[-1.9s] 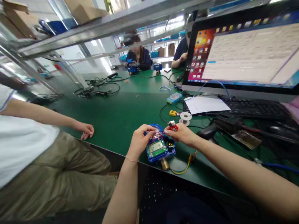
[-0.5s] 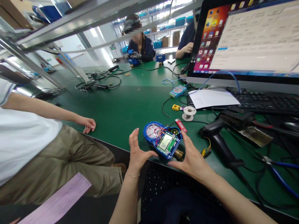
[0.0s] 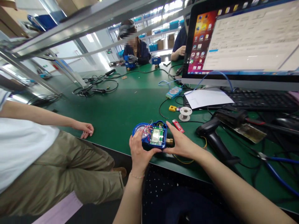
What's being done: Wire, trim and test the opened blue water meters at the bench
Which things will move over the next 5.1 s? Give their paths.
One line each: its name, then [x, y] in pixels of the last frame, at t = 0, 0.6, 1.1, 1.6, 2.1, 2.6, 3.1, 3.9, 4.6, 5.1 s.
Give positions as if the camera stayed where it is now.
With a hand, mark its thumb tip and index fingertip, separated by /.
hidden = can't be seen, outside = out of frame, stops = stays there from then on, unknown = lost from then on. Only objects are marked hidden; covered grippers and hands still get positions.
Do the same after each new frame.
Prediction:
red lighter: [178, 126] [178, 126] [178, 126] [178, 126] [178, 126] [178, 126] [178, 126] [188, 154] [185, 162] [185, 162]
test cable with colored clips: [204, 146] [195, 155] [175, 166] [157, 150] [162, 149] [163, 148] [165, 147] [183, 166] [196, 171] [194, 168]
left hand: [161, 149]/[143, 131] [175, 160]/[174, 154] [179, 166]/[181, 163] [147, 143]/[145, 144] [153, 147]/[154, 146] [153, 147]/[154, 146] [152, 146]/[152, 145] [173, 159]/[174, 161] [179, 163]/[182, 164] [176, 161]/[179, 161]
right hand: [165, 150]/[165, 122] [208, 152]/[198, 152] [188, 192]/[170, 190] [196, 179]/[186, 175] [197, 177]/[191, 172] [197, 177]/[192, 171] [189, 156]/[185, 150] [187, 145]/[183, 161] [180, 152]/[188, 171] [179, 152]/[189, 173]

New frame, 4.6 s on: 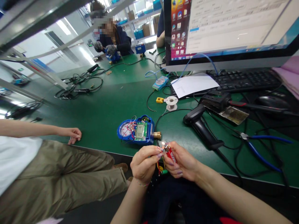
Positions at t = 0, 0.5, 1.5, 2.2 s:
red lighter: [170, 154] [169, 155] [178, 144] [180, 145]
test cable with colored clips: [163, 170] [161, 169] [141, 161] [143, 161]
left hand: [161, 157]/[162, 158] [158, 156]/[159, 156] [133, 145]/[136, 145] [135, 145]/[137, 144]
right hand: [166, 144]/[172, 163] [165, 145]/[172, 164] [176, 142]/[180, 150] [176, 142]/[181, 150]

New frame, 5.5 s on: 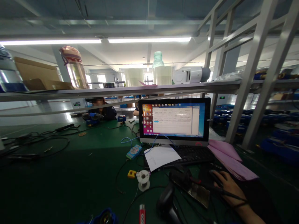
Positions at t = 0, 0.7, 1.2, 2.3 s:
black barcode scanner: [168, 204] [168, 204] [168, 204] outside
right hand: [216, 181]/[213, 172] [216, 181]/[212, 173] [228, 181]/[224, 176] outside

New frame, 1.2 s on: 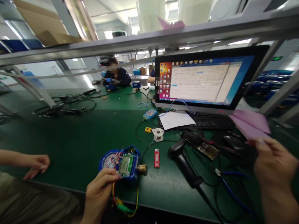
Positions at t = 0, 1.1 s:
black barcode scanner: [183, 161] [161, 167]
right hand: [250, 144]/[246, 139] [168, 179]/[168, 178]

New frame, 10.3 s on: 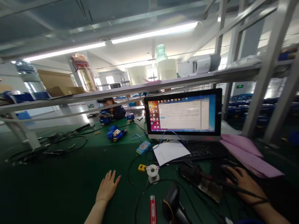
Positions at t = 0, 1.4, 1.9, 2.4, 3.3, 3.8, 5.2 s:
right hand: [228, 176]/[225, 169] outside unknown

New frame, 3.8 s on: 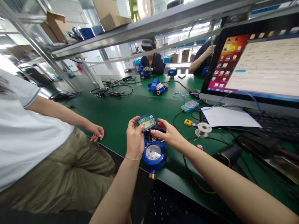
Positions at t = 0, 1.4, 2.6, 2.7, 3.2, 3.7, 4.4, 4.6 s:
blue water meter: [153, 146] [156, 146] [155, 147] [156, 147] [155, 145] [160, 145] stops
left hand: [145, 123]/[139, 117] [137, 130]/[140, 125] [156, 139]/[142, 120] [154, 141]/[141, 125] [158, 150]/[143, 138] [155, 148]/[148, 131] [155, 135]/[152, 133] [154, 132]/[152, 130]
right hand: [151, 132]/[155, 120] [165, 118]/[165, 117] [161, 137]/[149, 121] [161, 133]/[149, 122] [158, 132]/[149, 125] [172, 148]/[163, 130] [167, 133]/[162, 117] [164, 124]/[163, 113]

